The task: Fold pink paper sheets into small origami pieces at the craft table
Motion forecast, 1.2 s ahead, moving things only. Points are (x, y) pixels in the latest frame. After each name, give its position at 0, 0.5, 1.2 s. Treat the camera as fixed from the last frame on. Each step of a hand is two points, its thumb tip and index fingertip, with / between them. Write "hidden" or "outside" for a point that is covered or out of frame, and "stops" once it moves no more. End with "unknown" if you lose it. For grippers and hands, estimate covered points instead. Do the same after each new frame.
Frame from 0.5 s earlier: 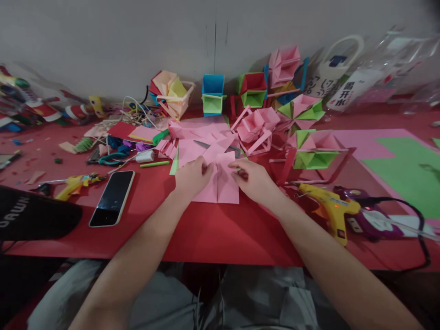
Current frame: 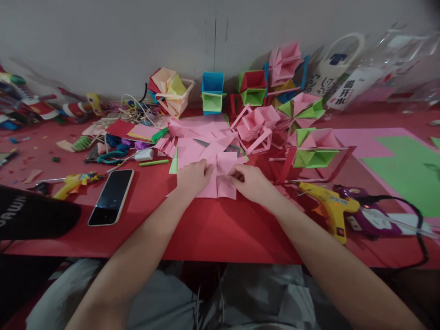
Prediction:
right hand: (230, 178)/(229, 181) (236, 181)/(233, 184) (231, 191)/(230, 191)

